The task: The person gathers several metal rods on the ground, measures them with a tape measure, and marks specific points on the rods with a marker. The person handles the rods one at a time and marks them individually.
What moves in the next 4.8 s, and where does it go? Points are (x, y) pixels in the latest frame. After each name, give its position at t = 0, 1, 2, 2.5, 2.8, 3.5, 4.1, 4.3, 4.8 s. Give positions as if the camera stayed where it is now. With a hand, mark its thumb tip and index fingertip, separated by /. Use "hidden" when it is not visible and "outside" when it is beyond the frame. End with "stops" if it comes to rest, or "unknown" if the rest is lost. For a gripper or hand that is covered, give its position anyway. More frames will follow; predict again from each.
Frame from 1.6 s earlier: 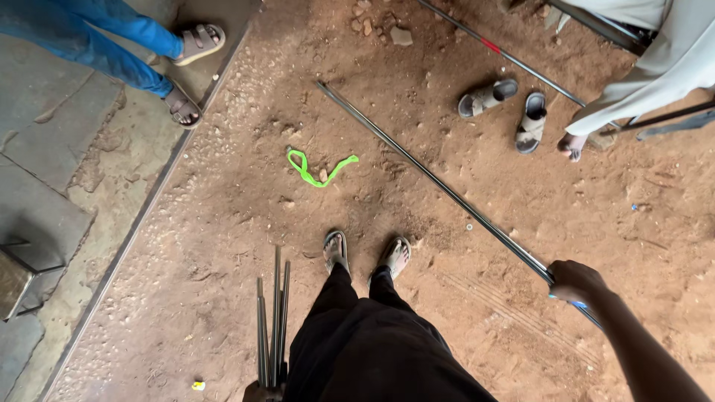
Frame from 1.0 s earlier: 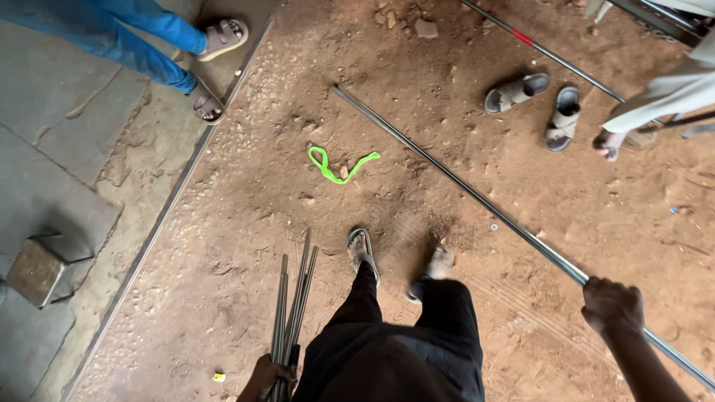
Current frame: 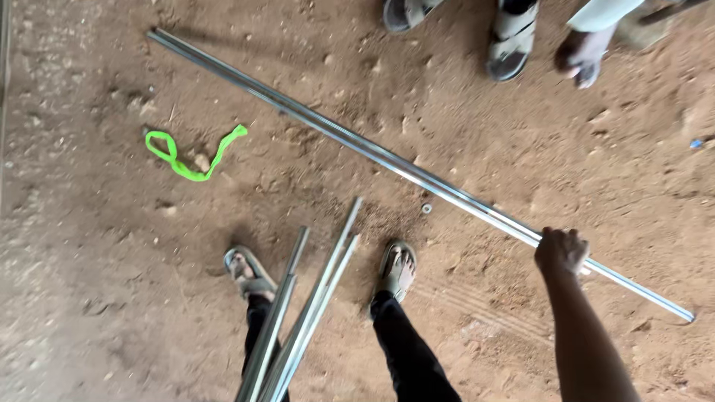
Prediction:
long steel rod: (425, 175) (379, 167) stops
long steel rod: (385, 163) (359, 199) stops
bundle of short steel rods: (285, 341) (282, 303) (393, 232) (388, 233) (385, 232) (385, 234) (385, 232) (387, 232) (393, 230)
black and orange marker: hidden hidden hidden hidden hidden (373, 233) (375, 231) (362, 217) (362, 217)
blue tape measure: hidden outside (411, 306) hidden hidden hidden hidden hidden hidden
left hand: (305, 293)/(291, 267) (206, 381)/(205, 318) (365, 223)/(394, 214) (370, 231)/(385, 208) (368, 230)/(380, 211) (364, 234)/(374, 219) (369, 218)/(376, 213) (356, 224)/(366, 219) (359, 235)/(365, 218)
right hand: (543, 238)/(546, 236) (341, 400)/(335, 378) (426, 287)/(432, 279) (401, 262)/(416, 255) (409, 265)/(418, 238) (409, 254)/(415, 234) (412, 244)/(414, 231) (404, 259)/(408, 244) (407, 258)/(410, 237)

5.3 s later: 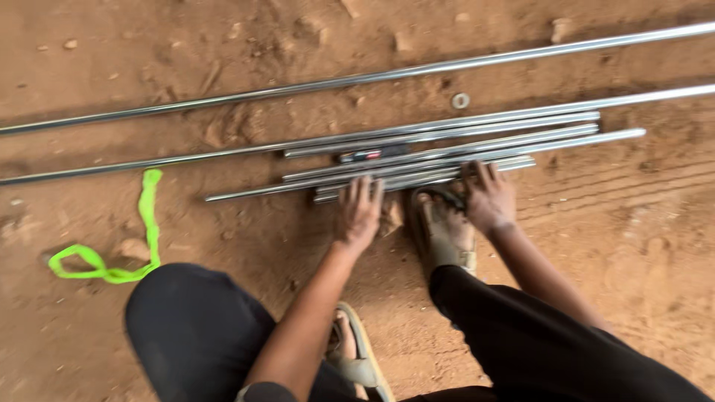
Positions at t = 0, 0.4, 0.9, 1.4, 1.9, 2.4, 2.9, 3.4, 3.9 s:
long steel rod: (352, 136) (352, 136) (352, 136) (352, 136) (352, 136) (368, 105) (370, 112) stops
bundle of short steel rods: (427, 160) (417, 163) (422, 157) (430, 160) (425, 161) (426, 134) (426, 142) (424, 144) (431, 149)
left hand: (370, 199)/(378, 175) (355, 189)/(365, 174) (369, 187)/(369, 171) (379, 186)/(379, 174) (380, 182)/(382, 174) (373, 157)/(378, 143) (378, 177)/(374, 160) (365, 166)/(370, 142) (371, 175)/(372, 148)
right hand: (463, 196)/(461, 157) (445, 193)/(453, 167) (451, 179)/(443, 165) (478, 174)/(471, 163) (476, 175)/(467, 150) (470, 146)/(464, 122) (482, 176)/(470, 147) (462, 150)/(460, 121) (468, 158)/(463, 132)

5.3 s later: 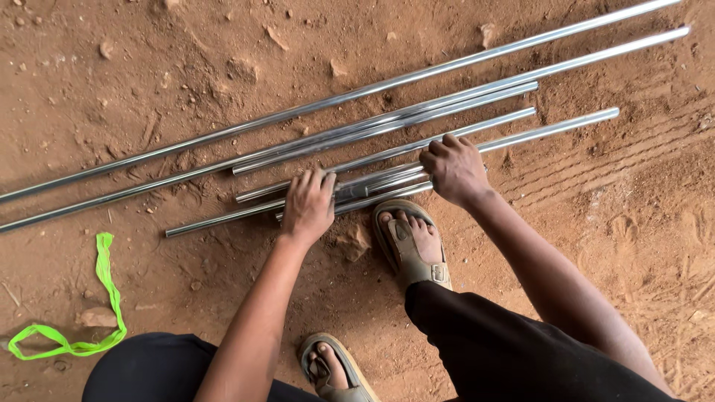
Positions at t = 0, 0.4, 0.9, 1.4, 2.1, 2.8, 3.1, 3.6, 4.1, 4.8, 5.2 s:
bundle of short steel rods: (378, 173) (376, 156) (379, 153) (379, 156) (387, 165) stops
black and orange marker: (341, 194) (316, 141) (328, 141) (331, 164) (324, 182) (379, 230) (430, 231) (418, 256) (458, 293) (445, 251) (439, 246)
blue tape measure: hidden hidden hidden hidden hidden hidden (373, 240) (371, 280) (376, 295) (383, 272) (376, 270)
black marker cap: hidden hidden hidden hidden hidden hidden hidden (396, 212) (574, 175) (460, 222) (461, 224)
left hand: (330, 193)/(334, 172) (304, 140)/(304, 126) (311, 144)/(308, 130) (314, 166)/(308, 151) (311, 196)/(311, 182) (381, 221)/(383, 211) (373, 238)/(377, 229) (396, 260)/(394, 260) (408, 281)/(401, 277) (407, 252)/(404, 258) (400, 248)/(400, 254)
right hand: (424, 160)/(424, 158) (419, 107)/(424, 113) (422, 108)/(418, 101) (428, 128)/(415, 115) (419, 166)/(410, 167) (384, 210)/(378, 191) (426, 187)/(417, 174) (397, 221)/(399, 206) (556, 184)/(555, 169) (459, 225)/(466, 215) (460, 235)/(462, 217)

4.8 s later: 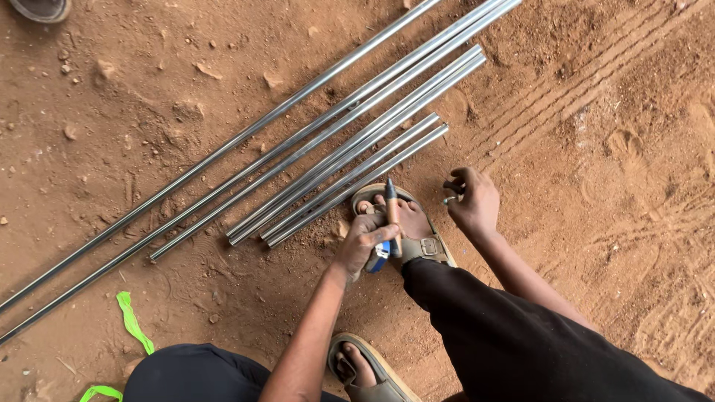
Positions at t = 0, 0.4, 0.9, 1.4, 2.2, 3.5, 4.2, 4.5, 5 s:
black and orange marker: (393, 218) (384, 216) (382, 217) (404, 201) (421, 184) (509, 42) (469, 94) (461, 95) (456, 88)
blue tape measure: (379, 256) (370, 256) (368, 256) (388, 247) (378, 201) (315, 175) (313, 176) stops
left hand: (395, 230)/(397, 237) (387, 228)/(392, 234) (385, 229)/(390, 236) (406, 218)/(407, 229) (373, 214)/(380, 164) (321, 167)/(313, 168) stops
right hand: (449, 189)/(453, 176) (453, 198)/(449, 180) (452, 203)/(452, 181) (421, 214)/(404, 193) (389, 193)/(400, 168) (499, 24)/(506, 5) (440, 86)/(441, 85) (429, 90)/(434, 83) (426, 89)/(432, 80)

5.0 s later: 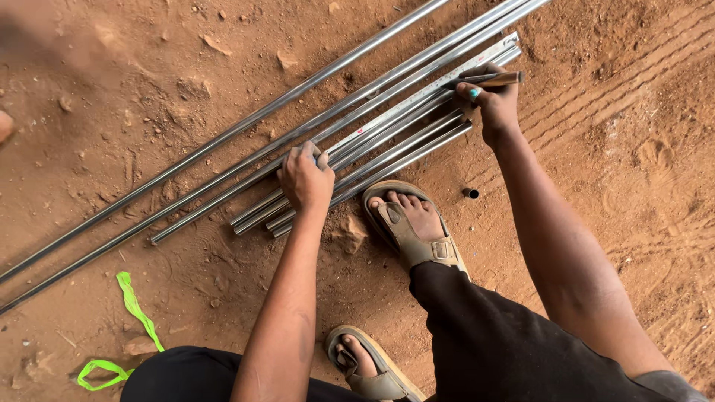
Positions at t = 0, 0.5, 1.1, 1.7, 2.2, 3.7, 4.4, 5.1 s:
black and orange marker: (485, 80) (483, 81) (492, 78) (377, 130) (358, 127) (364, 122) (338, 165) (332, 171)
blue tape measure: (317, 161) (316, 161) (316, 159) (317, 159) (319, 159) (284, 180) (288, 174) (290, 175)
left hand: (325, 153)/(318, 154) (325, 152)/(317, 152) (325, 150)/(318, 150) (324, 154)/(318, 151) (328, 152)/(319, 149) (292, 172)/(288, 175) stops
right hand: (452, 79)/(460, 69) (447, 84)/(452, 70) (462, 74)/(464, 63) (366, 115)/(343, 107) (342, 124)/(326, 108) (349, 119)/(331, 107) (318, 176)/(318, 168) (316, 183)/(310, 169)

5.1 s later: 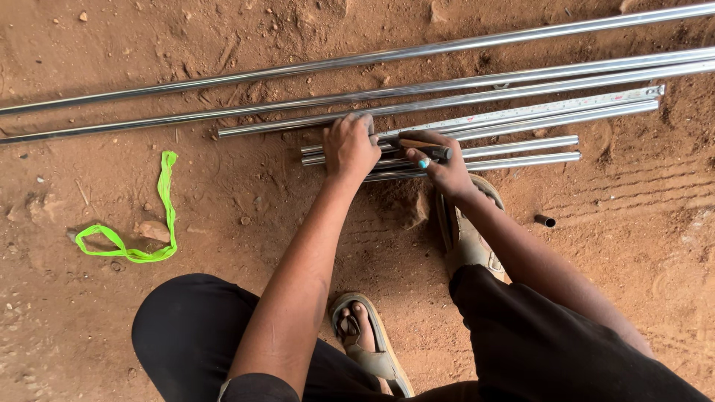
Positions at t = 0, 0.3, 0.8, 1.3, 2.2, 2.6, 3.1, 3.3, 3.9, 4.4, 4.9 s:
black and orange marker: (422, 147) (416, 151) (416, 151) (434, 134) (435, 113) (437, 112) (434, 111) (438, 110) (414, 154) (408, 156) (407, 155)
blue tape measure: (366, 134) (365, 134) (365, 133) (356, 133) (330, 141) (334, 141) (327, 146) (334, 142) stops
left hand: (371, 136)/(370, 134) (367, 137)/(368, 136) (369, 137)/(368, 137) (363, 139)/(360, 137) (334, 141)/(333, 142) (330, 146)/(334, 136) (339, 146)/(336, 131) stops
right hand: (403, 152)/(398, 136) (400, 157)/(394, 132) (400, 159)/(394, 133) (414, 140)/(409, 115) (416, 112)/(412, 91) (419, 111)/(415, 91) (415, 111)/(409, 92) (422, 113)/(415, 92) (402, 160)/(389, 138) (395, 163)/(389, 138) (393, 161)/(389, 137)

